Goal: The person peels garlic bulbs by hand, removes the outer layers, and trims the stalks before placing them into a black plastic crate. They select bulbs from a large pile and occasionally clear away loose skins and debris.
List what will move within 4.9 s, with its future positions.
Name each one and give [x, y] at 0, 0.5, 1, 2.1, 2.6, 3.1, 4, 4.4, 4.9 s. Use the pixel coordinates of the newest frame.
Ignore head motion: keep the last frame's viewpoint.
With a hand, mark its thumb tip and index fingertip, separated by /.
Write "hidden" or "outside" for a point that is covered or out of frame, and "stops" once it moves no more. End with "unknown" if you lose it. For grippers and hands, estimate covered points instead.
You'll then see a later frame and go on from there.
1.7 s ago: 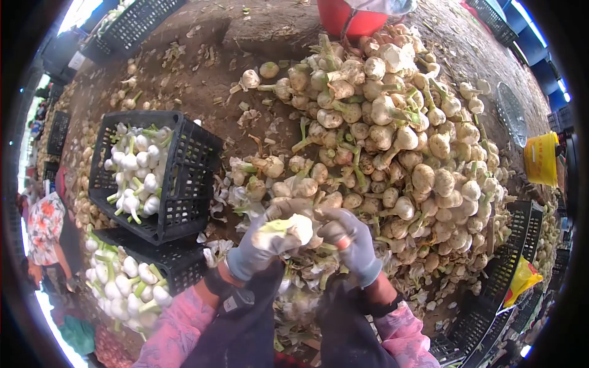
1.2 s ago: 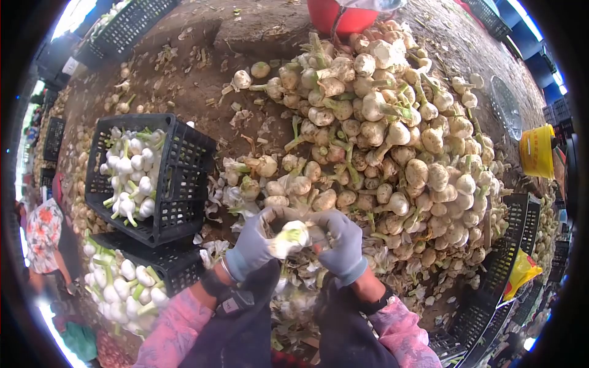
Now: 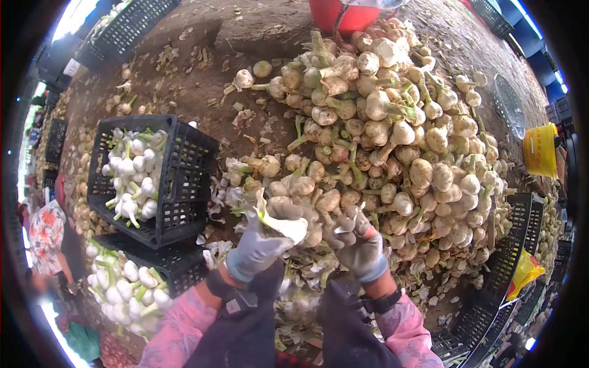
garlic bulb with short stalk: [287, 228] [290, 231] [287, 230] [211, 212] hidden hidden hidden hidden hidden
small orange-handled knife: [366, 232] [333, 244] [313, 259] [370, 231] hidden hidden [320, 224] [318, 233] [319, 240]
left hand: [295, 242]/[299, 213] [293, 243]/[301, 208] [291, 238]/[298, 204] [212, 216]/[213, 208] [252, 190]/[241, 175] [299, 208]/[293, 186] [301, 230]/[290, 197] [292, 226]/[291, 201] [293, 229]/[281, 199]
right hand: [353, 222]/[346, 216] [314, 232]/[312, 224] [304, 241]/[310, 224] [348, 225]/[338, 199] [310, 199]/[300, 186] [299, 178]/[296, 167] [308, 211]/[302, 204] [304, 223]/[301, 208] [306, 224]/[301, 213]

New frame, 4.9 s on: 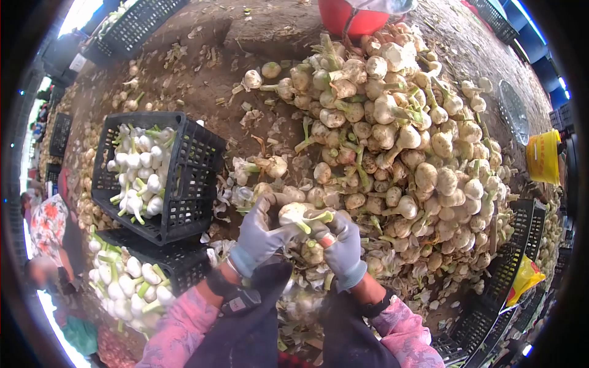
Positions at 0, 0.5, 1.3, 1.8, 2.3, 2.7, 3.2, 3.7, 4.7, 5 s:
small garlic bulb with thin stalk: [294, 216] [300, 235] [310, 241] [331, 239] [166, 197] hidden hidden hidden hidden hidden
garlic bulb with green stalk: hidden hidden hidden hidden hidden [344, 200] [302, 223] [301, 225] [294, 214] [290, 225]
small orange-handled knife: [326, 240] [325, 252] [335, 266] [343, 244] [349, 225] [353, 211] [332, 232] [333, 235] [322, 245] [334, 248]
left hand: [301, 228]/[289, 199] [287, 247]/[296, 213] [294, 231]/[293, 229] [249, 197]/[261, 199] [153, 179]/[153, 173] [285, 221]/[278, 194] [309, 239]/[299, 201] [308, 242]/[299, 206] [301, 227]/[291, 199] [281, 230]/[294, 212]
right hand: [314, 224]/[309, 214] [324, 241]/[325, 206] [314, 259]/[311, 224] [352, 235]/[325, 219] [344, 188]/[343, 183] [339, 199]/[332, 190] [320, 217]/[313, 210] [322, 227]/[314, 212] [314, 230]/[313, 216] [315, 239]/[309, 229]

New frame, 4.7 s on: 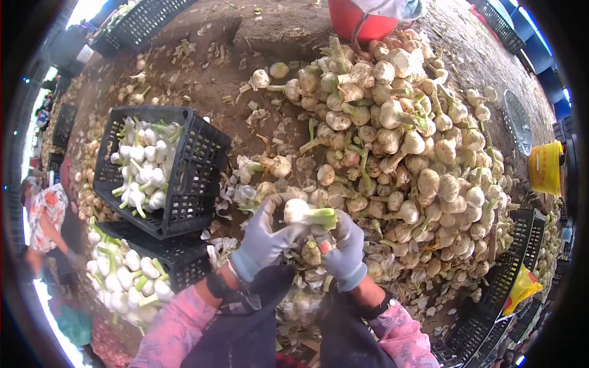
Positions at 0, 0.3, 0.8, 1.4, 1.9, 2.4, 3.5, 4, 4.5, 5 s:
garlic bulb with green stalk: [298, 213] [293, 224] [286, 232] [227, 198] [243, 220] [167, 176] hidden hidden hidden hidden
round garlic bulb: [326, 175] [326, 175] [326, 175] [326, 175] [326, 175] [326, 175] [294, 208] [305, 222] [303, 244] [299, 240]
small orange-handled knife: [324, 246] [336, 249] [354, 238] hidden hidden hidden hidden [333, 231] [333, 240] [333, 249]
left hand: [304, 227]/[295, 198] [285, 229]/[298, 211] [274, 228]/[287, 215] [201, 184]/[212, 176] [230, 192]/[242, 186] [147, 175]/[149, 164] [306, 214]/[296, 187] [319, 236]/[312, 195] [299, 243]/[317, 222] [291, 223]/[305, 210]
right hand: [317, 231]/[316, 216] [317, 239]/[312, 229] [336, 233]/[328, 226] [318, 292]/[300, 276] [278, 240]/[278, 211] [285, 292]/[273, 281] [316, 210]/[309, 190] [322, 219]/[315, 212] [322, 239]/[312, 216] [317, 238]/[314, 225]

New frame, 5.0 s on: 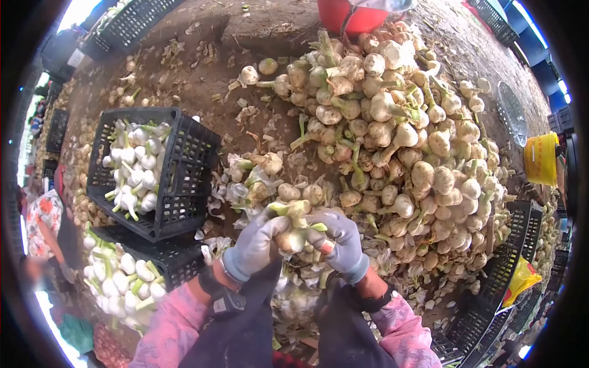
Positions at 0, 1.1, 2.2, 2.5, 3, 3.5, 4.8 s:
round garlic bulb: [291, 238] [197, 187] hidden hidden hidden hidden hidden
garlic bulb with thick green stalk: hidden hidden [304, 228] [293, 237] [298, 247] [332, 214] [118, 180]
small orange-handled knife: [326, 247] hidden [334, 239] [325, 251] [331, 253] [367, 221] [371, 223]
left hand: [282, 221]/[296, 207] [212, 194]/[189, 164] [313, 245]/[309, 196] [304, 251]/[311, 216] [294, 230]/[302, 220] [263, 249]/[267, 237] [278, 220]/[282, 194]
right hand: [308, 236]/[305, 223] [327, 223]/[328, 197] [319, 226]/[311, 212] [311, 247]/[308, 218] [313, 242]/[307, 227] [362, 204]/[343, 199] [369, 207]/[371, 185]

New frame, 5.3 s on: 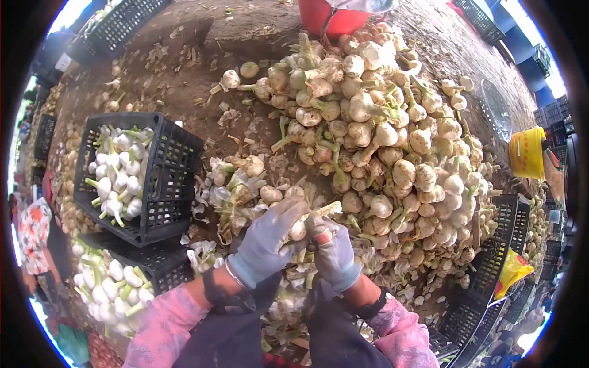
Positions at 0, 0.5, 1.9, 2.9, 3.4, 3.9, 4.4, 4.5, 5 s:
garlic bulb with slender stalk: [298, 228] [292, 227] [285, 252] [279, 247] [246, 234] hidden hidden hidden hidden
garlic bulb with long pale stalk: [386, 135] [386, 135] [386, 135] [386, 135] [386, 135] [386, 135] [295, 219] [282, 217] [287, 231]
small orange-handled knife: [322, 236] [321, 246] [355, 227] [339, 234] [304, 251] [313, 247] [324, 241] [322, 244] [319, 250]
left hand: [305, 241]/[302, 205] [302, 243]/[298, 207] [275, 255]/[284, 232] [274, 264]/[279, 232] [229, 224]/[245, 219] [95, 190]/[87, 173] [304, 242]/[297, 192] [297, 239]/[287, 194] [300, 245]/[290, 202]
right hand: [320, 224]/[304, 232] [305, 232]/[300, 234] [349, 208]/[335, 205] [337, 218]/[328, 202] [294, 249]/[293, 237] [375, 167]/[383, 137] [327, 225]/[308, 203] [310, 239]/[303, 210] [296, 235]/[292, 228]

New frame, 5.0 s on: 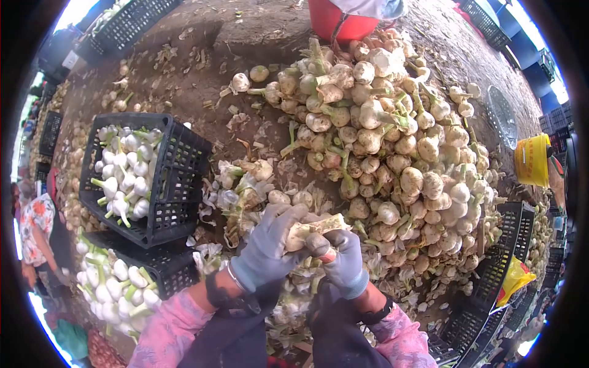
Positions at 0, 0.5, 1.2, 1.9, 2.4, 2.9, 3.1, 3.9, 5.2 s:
garlic bulb with long pale stalk: [296, 236] [291, 242] [302, 266] [294, 258] [283, 247] [247, 229] [265, 238] [267, 233] hidden
large garlic bulb with green stalk: [371, 113] [371, 113] [371, 113] [371, 113] [371, 113] [371, 113] [371, 113] [371, 113] [294, 230]
small orange-handled knife: [328, 256] [319, 260] [325, 261] [331, 261] [326, 261] [322, 260] [320, 260] [294, 249] [324, 238]
left hand: [309, 251]/[301, 208] [304, 259]/[300, 211] [307, 299]/[327, 268] [296, 269]/[314, 237] [273, 249]/[297, 241] [236, 228]/[254, 213] [264, 248]/[275, 224] [241, 210]/[260, 218] [312, 250]/[297, 202]
right hand: [307, 241]/[302, 234] [311, 255]/[308, 233] [318, 215]/[317, 198] [311, 251]/[307, 239] [332, 247]/[315, 243] [297, 287]/[296, 271] [290, 249]/[295, 234] [288, 240]/[291, 235] [309, 223]/[306, 199]

